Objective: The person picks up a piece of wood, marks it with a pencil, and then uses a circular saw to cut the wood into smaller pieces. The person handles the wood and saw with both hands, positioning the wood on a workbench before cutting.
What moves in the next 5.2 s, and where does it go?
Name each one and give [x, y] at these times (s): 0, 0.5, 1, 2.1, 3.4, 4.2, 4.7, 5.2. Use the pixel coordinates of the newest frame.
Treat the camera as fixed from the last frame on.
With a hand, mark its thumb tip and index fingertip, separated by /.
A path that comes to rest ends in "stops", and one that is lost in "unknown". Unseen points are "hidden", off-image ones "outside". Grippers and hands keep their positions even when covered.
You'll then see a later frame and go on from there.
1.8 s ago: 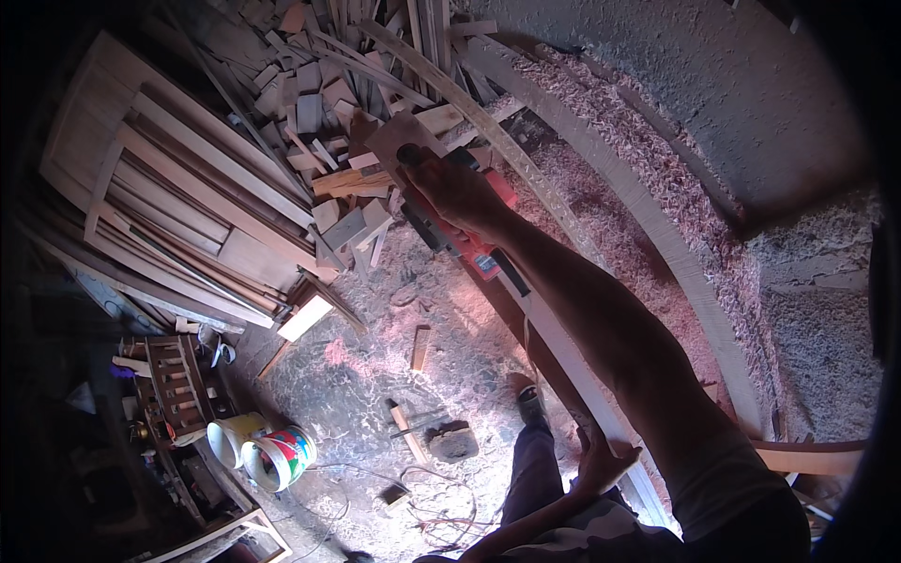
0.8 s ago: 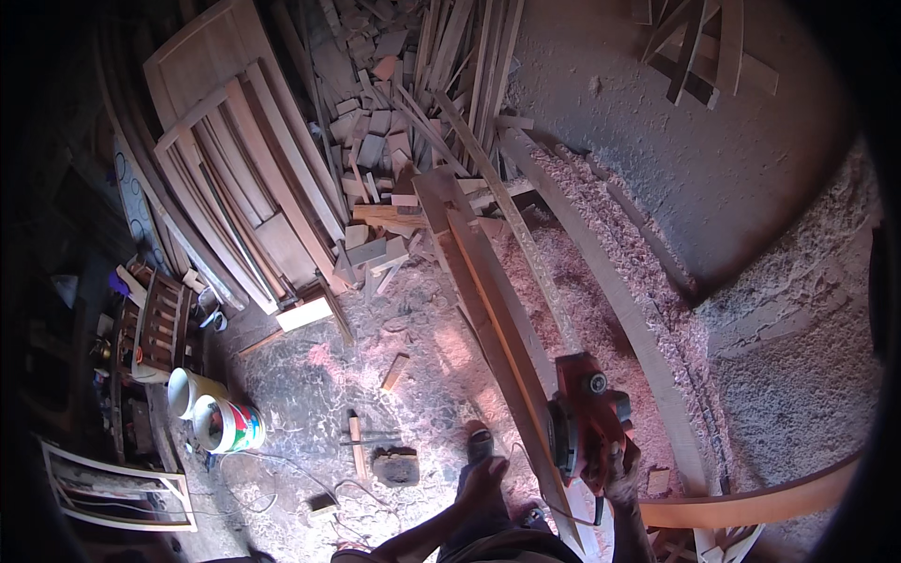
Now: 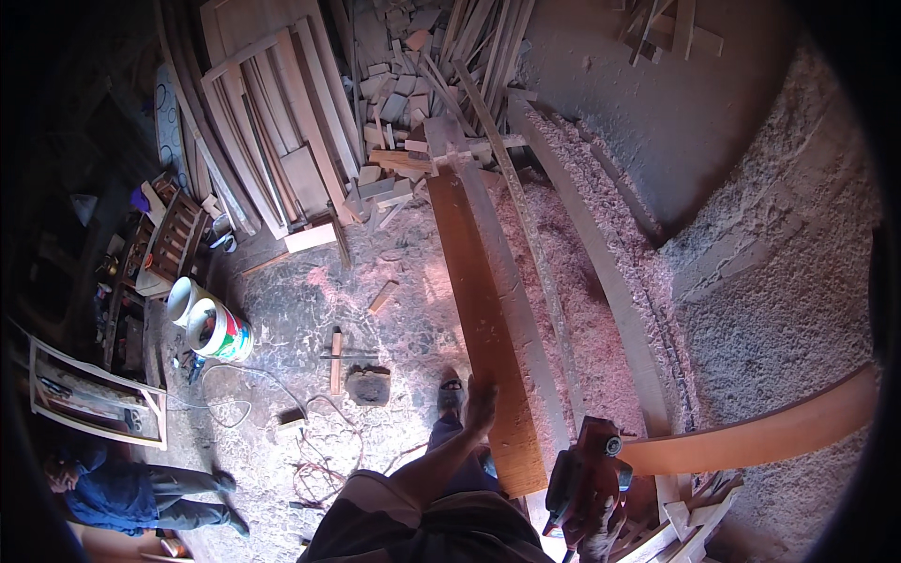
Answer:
red electric hand planer: [588, 481] [541, 481] [411, 450] [377, 403] [358, 391] [290, 417] hidden hidden
long orange-brown wooden plank: [481, 324] [398, 360] [273, 340] [273, 340] hidden hidden hidden hidden
white extension cord: [253, 372] [253, 372] [253, 372] [253, 372] [253, 372] [253, 372] [141, 427] [150, 369]
left hand: [496, 387]/[473, 370] [475, 343]/[476, 346] [346, 466]/[351, 473] [352, 483]/[359, 482] [348, 485]/[329, 481] [299, 506]/[307, 510] [254, 499]/[267, 502] [168, 464]/[171, 465]
right hand: [589, 487]/[587, 493] [546, 495]/[555, 494] [394, 446]/[410, 437] [364, 419]/[360, 406] [367, 401]/[366, 385] [277, 410]/[285, 412] [196, 428]/[198, 425] [178, 367]/[183, 364]

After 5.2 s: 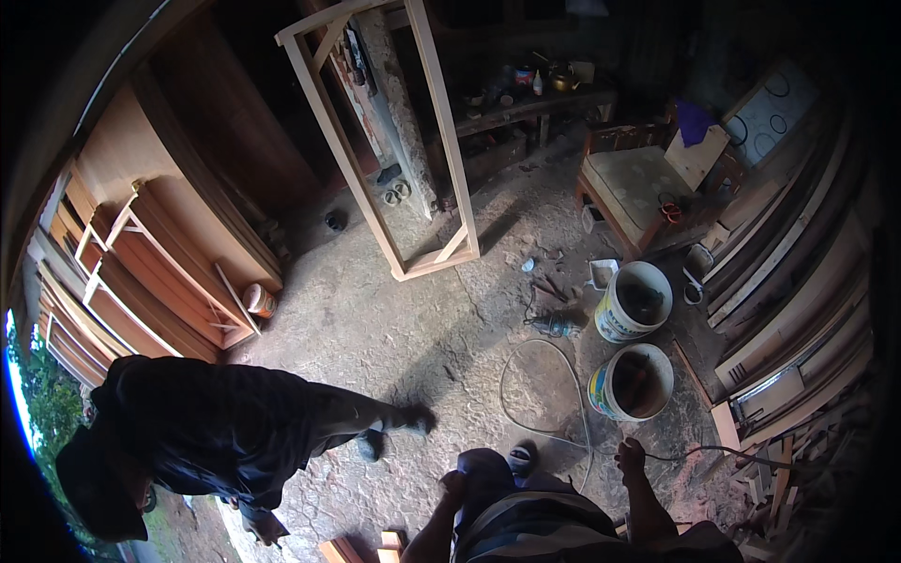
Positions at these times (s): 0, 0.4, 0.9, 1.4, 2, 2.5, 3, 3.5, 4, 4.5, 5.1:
wooden-handled hammer: hidden hidden hidden hidden hidden hidden [466, 57] [478, 62] [506, 103] [507, 121] [487, 130]
white extension cord: [629, 450] hidden hidden hidden hidden hidden hidden hidden [600, 420] stops
left hand: [462, 473]/[464, 477] [437, 362]/[439, 371] [430, 210]/[432, 215] [461, 181]/[463, 184] [462, 131]/[464, 134] [472, 128]/[475, 132] [488, 127]/[491, 132] [494, 94]/[490, 103] [503, 99]/[493, 100] [555, 163]/[555, 168] [588, 162]/[589, 170]
right hand: [621, 445]/[623, 441] [569, 423]/[574, 427] [560, 243]/[558, 249] [559, 165]/[563, 169] [475, 80]/[475, 81] [466, 90]/[464, 91] [471, 68]/[470, 69] [484, 59]/[485, 61] [515, 73]/[513, 81] [512, 99]/[518, 107] [504, 103]/[504, 108]

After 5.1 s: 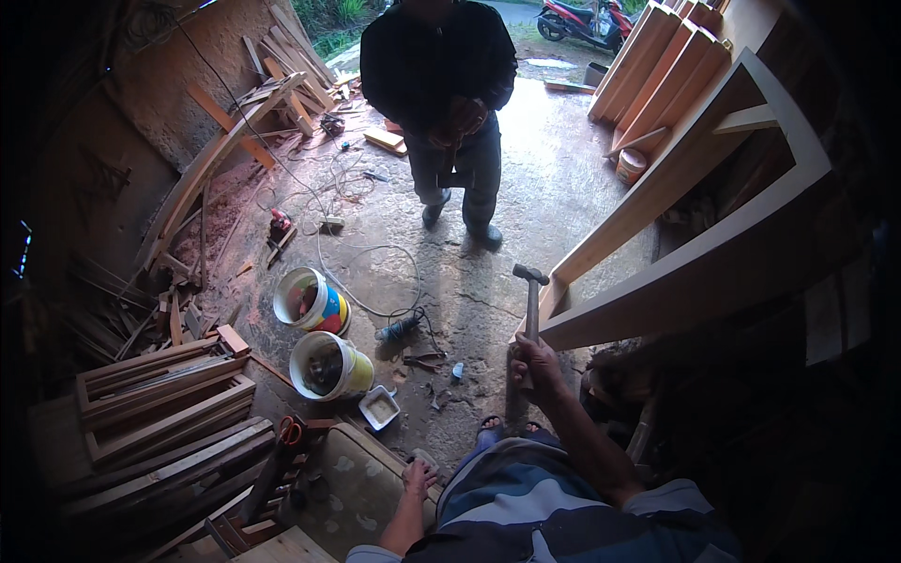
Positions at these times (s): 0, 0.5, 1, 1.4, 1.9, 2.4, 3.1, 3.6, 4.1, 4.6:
wooden-handled hammer: [531, 317] [551, 304] [549, 297] [384, 180] [384, 180] [384, 180] [384, 180] [384, 180] [384, 180] hidden
wooden-handled hatchet: [452, 162] [452, 162] [452, 162] [452, 162] [452, 162] [452, 162] [452, 162] [452, 162] [443, 275] [361, 325]
left hand: [421, 458]/[423, 460] [441, 462]/[443, 464] [453, 479]/[454, 478] [458, 477]/[462, 477] [432, 460]/[435, 462] [356, 394]/[364, 390] [233, 380]/[238, 370] [317, 399]/[323, 397] [325, 349]/[330, 345] [385, 348]/[389, 326]
right hand: [520, 335]/[519, 337] [542, 324]/[547, 326] [542, 323]/[549, 317] [543, 349]/[537, 333] [598, 430]/[596, 433] [484, 417]/[487, 416] [462, 426]/[466, 425] [490, 282]/[529, 285] [491, 287]/[502, 293] [445, 337]/[453, 342]

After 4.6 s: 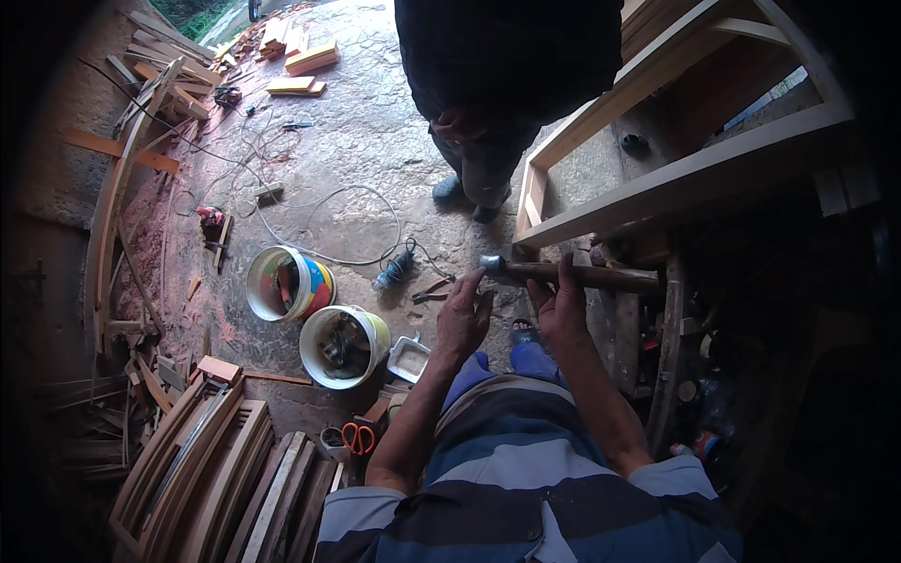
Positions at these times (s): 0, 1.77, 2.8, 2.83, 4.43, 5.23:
wooden-handled hatchet: [570, 274] [790, 315] hidden hidden hidden hidden
left hand: [488, 295]/[481, 268] [660, 294]/[649, 286] [550, 363]/[539, 361] [551, 362]/[540, 359] [535, 355]/[533, 345] [521, 347]/[517, 336]
right hand: [568, 255]/[558, 258] [692, 342]/[681, 332] [715, 298]/[715, 301] [714, 298]/[715, 301] [542, 385]/[542, 378] [536, 372]/[539, 362]

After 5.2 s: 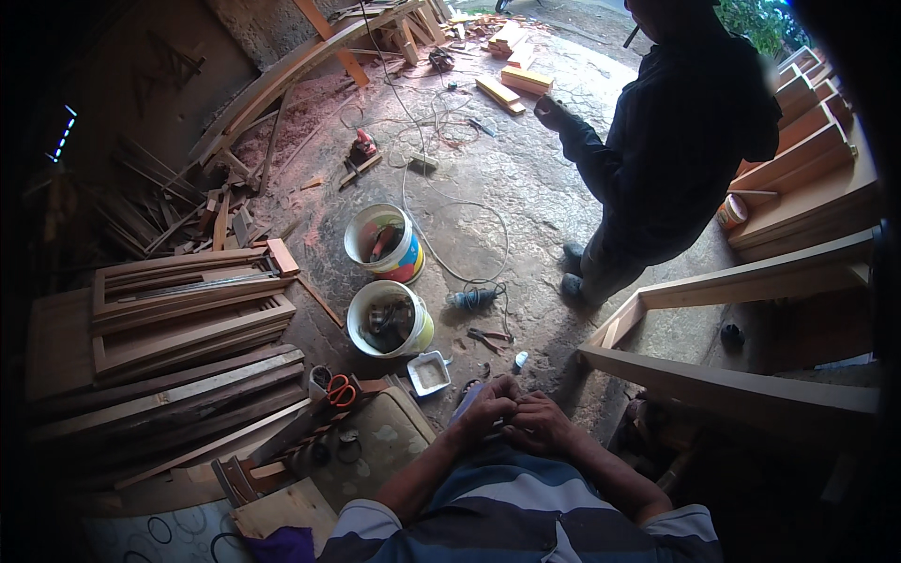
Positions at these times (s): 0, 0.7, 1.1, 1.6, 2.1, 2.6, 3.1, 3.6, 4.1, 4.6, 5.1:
short thick wooden board: [500, 96] [500, 96] [500, 96] [500, 96] [500, 96] [500, 96] [500, 96] [500, 96] [500, 96] [493, 96] [485, 59]
orange pencil: hidden hidden hidden hidden hidden hidden hidden [537, 30] [514, 90] [513, 119] [497, 75]
left hand: [513, 408]/[517, 399] [454, 331]/[460, 323] [441, 271]/[444, 263] [484, 186]/[485, 191] [509, 125]/[510, 131] [485, 75]/[487, 80] [471, 65]/[473, 69] [476, 56]/[476, 62] [488, 83]/[475, 86] [478, 84]/[463, 87] [480, 75]/[469, 81]
right hand: [507, 434]/[516, 429] [450, 356]/[455, 349] [439, 287]/[448, 286] [534, 191]/[534, 201] [587, 164]/[583, 174] [545, 87]/[542, 93] [531, 74]/[530, 80] [538, 29]/[536, 30] [515, 89]/[522, 89] [518, 109]/[520, 115] [497, 69]/[500, 72]

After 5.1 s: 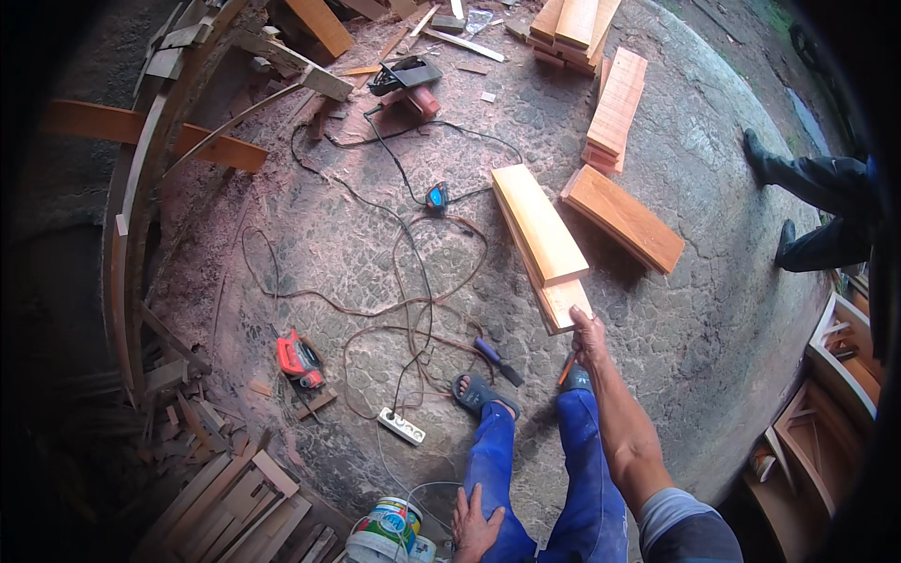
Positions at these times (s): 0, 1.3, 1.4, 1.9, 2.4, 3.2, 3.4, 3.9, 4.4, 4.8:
short thick wooden board: [545, 260] [85, 342] [98, 330] [52, 313] [89, 278] [95, 267] [96, 267] [97, 267] [93, 273] [91, 277]
left hand: [503, 511]/[475, 486] [139, 333]/[166, 312] [112, 326]/[130, 303] [49, 311]/[46, 313] [102, 295]/[93, 262] [111, 288]/[102, 254] [110, 287]/[100, 253] [114, 285]/[101, 253] [111, 287]/[101, 257] [114, 262]/[106, 235]
right hand: [576, 306]/[579, 314] [124, 408]/[109, 376] [101, 374]/[83, 340] [81, 263]/[88, 242] [98, 223]/[116, 209] [107, 233]/[118, 229] [107, 234]/[118, 230] stops

